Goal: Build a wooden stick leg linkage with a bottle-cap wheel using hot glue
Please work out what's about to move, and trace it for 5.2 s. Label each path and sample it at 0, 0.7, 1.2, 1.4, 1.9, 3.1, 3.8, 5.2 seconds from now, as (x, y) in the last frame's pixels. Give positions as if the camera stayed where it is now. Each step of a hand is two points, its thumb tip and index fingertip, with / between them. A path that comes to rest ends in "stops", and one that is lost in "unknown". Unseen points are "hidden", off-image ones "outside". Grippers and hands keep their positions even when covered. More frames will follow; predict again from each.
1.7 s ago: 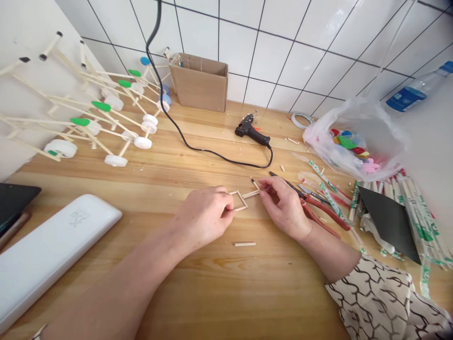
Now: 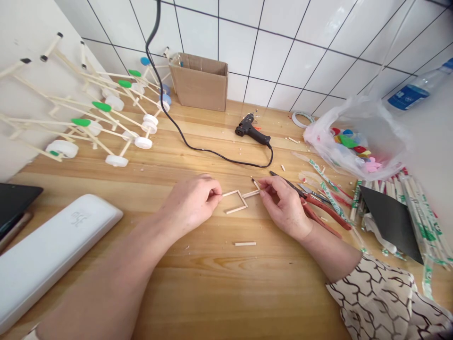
left hand: (218, 196)/(218, 201) (218, 195)/(218, 201) (218, 195)/(218, 200) (218, 194)/(218, 199) (221, 210)/(222, 216) (223, 211)/(221, 219) (223, 211)/(221, 219) (218, 193)/(218, 199)
right hand: (263, 191)/(257, 184) (263, 192)/(257, 185) (263, 192)/(257, 185) (263, 191)/(257, 184) (264, 191)/(257, 185) (263, 192)/(257, 185) (263, 192)/(256, 184) (274, 140)/(269, 133)

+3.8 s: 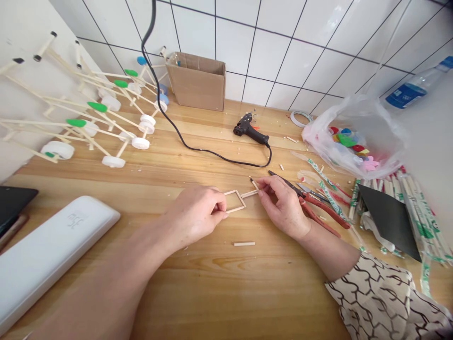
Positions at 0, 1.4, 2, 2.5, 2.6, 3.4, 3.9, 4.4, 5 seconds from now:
short wooden stick: (244, 244) (244, 244) (244, 244) (244, 244) (244, 244) (244, 244) (243, 246) (237, 228) (226, 217)
left hand: (222, 211)/(220, 220) (216, 194)/(216, 199) (215, 195)/(216, 199) (216, 195)/(217, 199) (216, 195)/(217, 199) (215, 195)/(216, 198) (220, 205)/(221, 209) (227, 227)/(232, 235) (217, 204)/(223, 211)
right hand: (262, 191)/(254, 184) (272, 139)/(267, 133) (266, 152)/(261, 147) (274, 186)/(272, 194) (274, 191)/(272, 198) (271, 195)/(268, 200) (252, 245)/(254, 252) (246, 232)/(242, 236) (231, 215)/(229, 221)

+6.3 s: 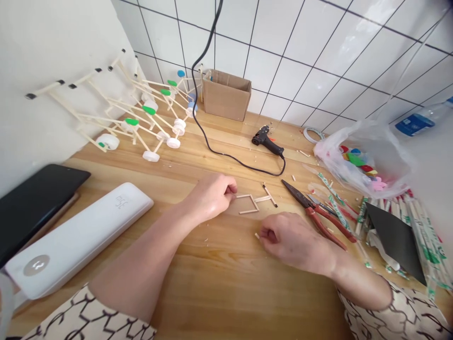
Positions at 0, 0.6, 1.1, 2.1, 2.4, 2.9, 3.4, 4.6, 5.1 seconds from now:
left hand: (233, 196)/(236, 196) (232, 197)/(234, 200) (235, 195)/(236, 201) (243, 212)/(241, 212) (240, 212)/(239, 216) (239, 209)/(238, 216) (238, 208)/(238, 215) (240, 201)/(237, 205) (229, 197)/(229, 202)
right hand: (269, 239)/(271, 251) (276, 203)/(279, 209) (277, 202)/(277, 208) (276, 202)/(277, 208) (276, 202)/(277, 209) (275, 203)/(276, 208) (276, 202)/(277, 208) (277, 202)/(278, 207) (278, 200)/(280, 206)

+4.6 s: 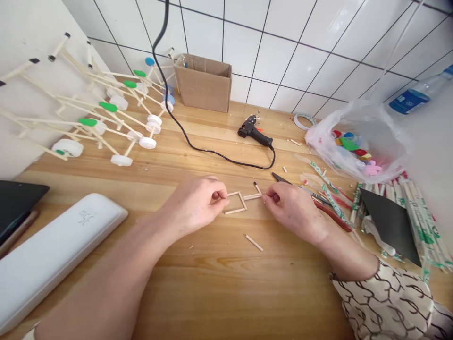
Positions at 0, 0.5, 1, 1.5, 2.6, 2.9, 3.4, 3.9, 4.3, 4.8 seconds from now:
left hand: (226, 201)/(224, 205) (215, 197)/(216, 202) (217, 196)/(219, 202) (217, 195)/(221, 200) (218, 191)/(224, 198) (226, 197)/(224, 201) (223, 210)/(220, 218) (224, 207)/(225, 215) (225, 207)/(225, 215) (217, 194)/(216, 198)

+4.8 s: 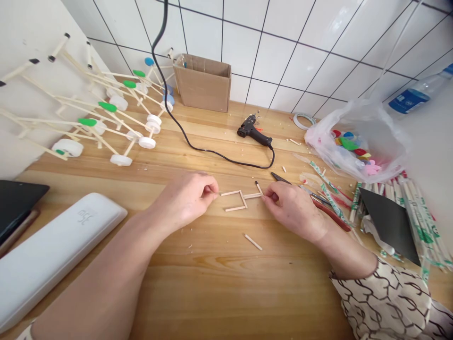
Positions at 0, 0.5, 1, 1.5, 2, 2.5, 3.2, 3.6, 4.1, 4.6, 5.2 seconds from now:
left hand: (216, 194)/(216, 197) (216, 195)/(218, 201) (217, 195)/(220, 200) (217, 193)/(219, 200) (218, 193)/(220, 199) (218, 192)/(220, 199) (224, 207)/(223, 213) (224, 209)/(221, 216) (225, 209)/(222, 216) (225, 208)/(222, 216) (226, 200)/(222, 204)

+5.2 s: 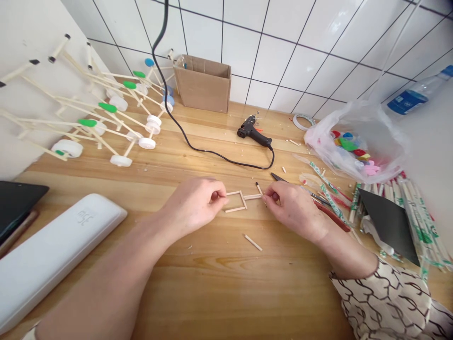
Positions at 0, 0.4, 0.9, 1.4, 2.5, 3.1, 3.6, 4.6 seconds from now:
black hot glue gun: (253, 131) (253, 131) (252, 131) (255, 112) (307, 187) (285, 201) (278, 199) hidden
left hand: (226, 201)/(222, 205) (217, 186)/(218, 190) (217, 188)/(219, 192) (220, 183)/(221, 173) (232, 247)/(214, 263) (212, 202)/(217, 202) (211, 198)/(217, 203) (216, 194)/(219, 202)
right hand: (267, 196)/(268, 201) (277, 181)/(276, 179) (259, 140)/(259, 127) (258, 126)/(255, 117) (307, 216)/(293, 206) (289, 227)/(280, 226) (281, 223)/(276, 225) unknown

